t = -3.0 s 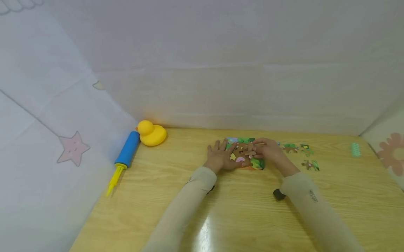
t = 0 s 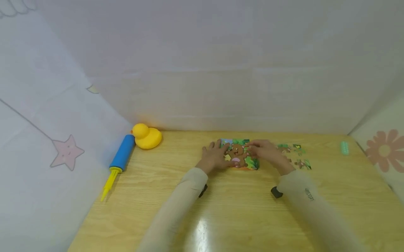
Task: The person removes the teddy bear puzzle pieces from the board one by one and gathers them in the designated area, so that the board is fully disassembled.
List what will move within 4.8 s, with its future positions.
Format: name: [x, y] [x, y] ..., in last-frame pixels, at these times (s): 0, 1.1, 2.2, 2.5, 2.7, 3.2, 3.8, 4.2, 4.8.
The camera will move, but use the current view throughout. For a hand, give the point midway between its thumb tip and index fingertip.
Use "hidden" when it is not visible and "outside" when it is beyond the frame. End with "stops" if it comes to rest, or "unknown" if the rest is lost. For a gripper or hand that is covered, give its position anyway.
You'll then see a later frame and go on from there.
bear-paw and star edge puzzle piece: [227, 154] [227, 154] [227, 153] [228, 153] [231, 150] [252, 152] [269, 158] [270, 159] [272, 161]
right hand: [242, 147] [227, 149] [227, 149] [228, 148] [232, 146] [254, 147] [268, 151] [270, 152] [274, 150]

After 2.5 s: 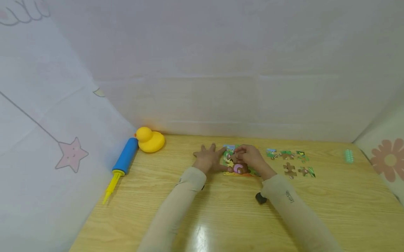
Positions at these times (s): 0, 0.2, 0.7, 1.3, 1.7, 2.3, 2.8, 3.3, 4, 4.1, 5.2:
bear-paw and star edge puzzle piece: [230, 157] [234, 155] [255, 157] [272, 164] [274, 165] stops
right hand: [231, 153] [235, 151] [257, 152] [271, 156] [273, 157] [278, 156] [272, 155] [261, 153] [250, 158] stops

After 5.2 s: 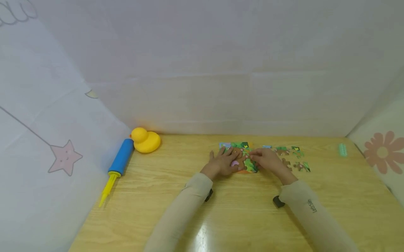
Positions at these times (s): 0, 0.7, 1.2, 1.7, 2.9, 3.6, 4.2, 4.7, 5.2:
green leafy corner puzzle piece: [251, 166] [251, 165] [252, 164] [271, 163] [307, 180] stops
right hand: [244, 155] [244, 157] [249, 156] [270, 156] [305, 173] [312, 172] [292, 159] [257, 154] [236, 159]

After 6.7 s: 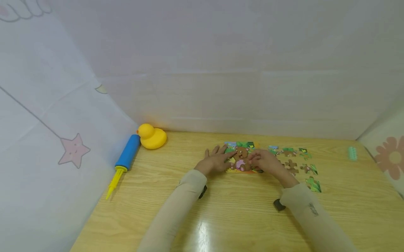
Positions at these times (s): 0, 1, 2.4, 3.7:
pink bear-belly edge puzzle piece: [244, 165] [254, 167] [289, 180] [295, 182]
right hand: [243, 160] [255, 161] [290, 172] [299, 172]

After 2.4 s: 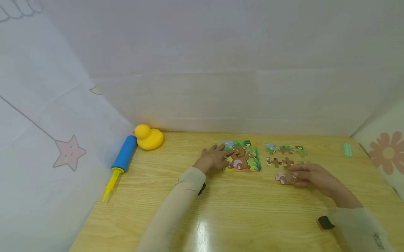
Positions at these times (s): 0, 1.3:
right hand: [287, 170] [295, 169]

